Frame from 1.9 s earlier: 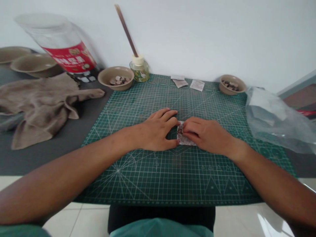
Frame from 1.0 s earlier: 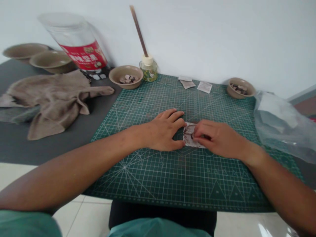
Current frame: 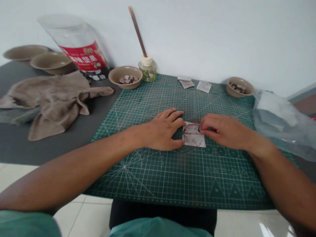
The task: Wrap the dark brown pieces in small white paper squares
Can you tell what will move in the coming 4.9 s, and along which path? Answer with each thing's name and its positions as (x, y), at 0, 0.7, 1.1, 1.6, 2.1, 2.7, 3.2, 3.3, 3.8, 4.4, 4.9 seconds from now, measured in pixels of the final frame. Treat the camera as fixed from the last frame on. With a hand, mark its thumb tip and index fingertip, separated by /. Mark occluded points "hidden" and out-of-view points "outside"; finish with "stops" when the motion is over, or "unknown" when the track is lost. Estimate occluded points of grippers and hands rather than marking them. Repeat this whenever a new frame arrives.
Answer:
small dark brown piece: (200, 129) (201, 127) (199, 137) (191, 130) (199, 129) (195, 125) (194, 141) (192, 130) (196, 137) (199, 120) (199, 117)
left hand: (183, 144)/(185, 126) (183, 143)/(185, 126) (183, 144)/(185, 126) (183, 144)/(186, 126) (183, 144)/(185, 126) (183, 143)/(185, 125) (183, 144)/(184, 126) (183, 144)/(185, 126) (183, 144)/(185, 126) (188, 139)/(188, 124) (200, 121)/(197, 115)
right hand: (200, 136)/(201, 137) (200, 133)/(201, 135) (199, 138)/(201, 140) (198, 132)/(198, 135) (200, 135)/(201, 138) (199, 131)/(200, 133) (197, 138)/(197, 141) (198, 132)/(198, 135) (197, 138)/(198, 140) (201, 123)/(203, 124) (205, 113)/(208, 120)

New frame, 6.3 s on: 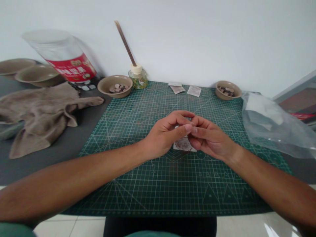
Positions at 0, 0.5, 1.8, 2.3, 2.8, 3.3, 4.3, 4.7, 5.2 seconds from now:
small dark brown piece: (189, 124) (190, 127) (190, 129) (191, 131) (186, 133) (191, 131) (189, 130) (187, 130) (186, 133)
left hand: (191, 127)/(189, 131) (180, 114)/(187, 115) (188, 137)/(194, 124) (193, 137)/(196, 128) (192, 136)/(194, 129) (192, 139)/(195, 127) (189, 139)/(195, 128) (190, 139)/(192, 129) (190, 141)/(190, 132)
right hand: (191, 128)/(194, 132) (195, 126)/(198, 129) (195, 127)/(198, 131) (194, 125)/(197, 130) (187, 133)/(194, 130) (195, 126)/(194, 128) (194, 126)/(187, 126) (192, 130)/(192, 132) (191, 132)/(191, 132)

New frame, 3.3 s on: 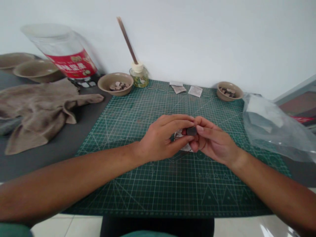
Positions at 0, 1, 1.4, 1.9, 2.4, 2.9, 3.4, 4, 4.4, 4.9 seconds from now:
small dark brown piece: (192, 131) (190, 130) (187, 130) (186, 133) (190, 130) (190, 129) (198, 126) (191, 131) (189, 133) (191, 140)
left hand: (192, 139)/(196, 127) (190, 140)/(196, 128) (190, 139)/(193, 129) (191, 141)/(191, 133) (192, 136)/(192, 129) (193, 137)/(186, 138) (181, 124)/(185, 127) (191, 141)/(193, 127) (191, 142)/(194, 131) (193, 149)/(194, 140)
right hand: (197, 126)/(195, 129) (195, 126)/(188, 127) (193, 130)/(192, 133) (192, 132)/(192, 133) (195, 129)/(198, 133) (195, 129)/(199, 133) (204, 126)/(207, 129) (198, 131)/(200, 132) (195, 135)/(199, 136) (198, 139)/(201, 141)

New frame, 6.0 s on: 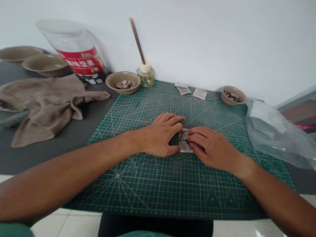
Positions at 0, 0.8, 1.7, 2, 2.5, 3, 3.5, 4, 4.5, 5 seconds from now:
small dark brown piece: (189, 141) (186, 142) (186, 140) (187, 144) (185, 137) (186, 146) (190, 143) (187, 144) (187, 131) (193, 143)
right hand: (192, 144)/(188, 143) (191, 145)/(187, 147) (190, 144)/(187, 144) (190, 147)/(187, 149) (190, 142)/(190, 144) (192, 150)/(192, 153) (192, 148)/(192, 150) (191, 146)/(191, 148) (191, 136)/(190, 139) (193, 145)/(194, 148)

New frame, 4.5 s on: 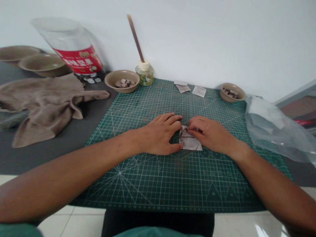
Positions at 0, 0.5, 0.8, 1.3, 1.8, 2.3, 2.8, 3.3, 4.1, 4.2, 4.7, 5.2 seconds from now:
small dark brown piece: (188, 129) (194, 141) (193, 133) (189, 138) (192, 131) (188, 143) (192, 129) (188, 146) (188, 131) (193, 129) (187, 141) (191, 127)
right hand: (192, 134)/(192, 137) (194, 142)/(196, 145) (195, 139)/(195, 142) (194, 138)/(192, 140) (194, 138)/(195, 140) (193, 143)/(194, 146) (195, 136)/(195, 138) (193, 144)/(193, 147) (194, 135)/(193, 137) (196, 136)/(195, 137) (191, 139)/(190, 142) (195, 133)/(195, 135)

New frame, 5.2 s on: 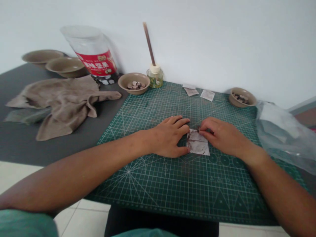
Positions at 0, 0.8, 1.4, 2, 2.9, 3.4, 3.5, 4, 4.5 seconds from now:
small dark brown piece: (198, 130) (199, 144) (202, 133) (199, 132) (195, 143) (200, 132) (199, 145) (195, 132) (198, 140)
right hand: (202, 137)/(202, 138) (200, 146)/(201, 150) (202, 140)/(203, 142) (200, 142)/(201, 143) (200, 143)/(199, 146) (201, 138)/(202, 140) (200, 146)/(203, 149) (199, 137)/(200, 139) (202, 144)/(203, 147)

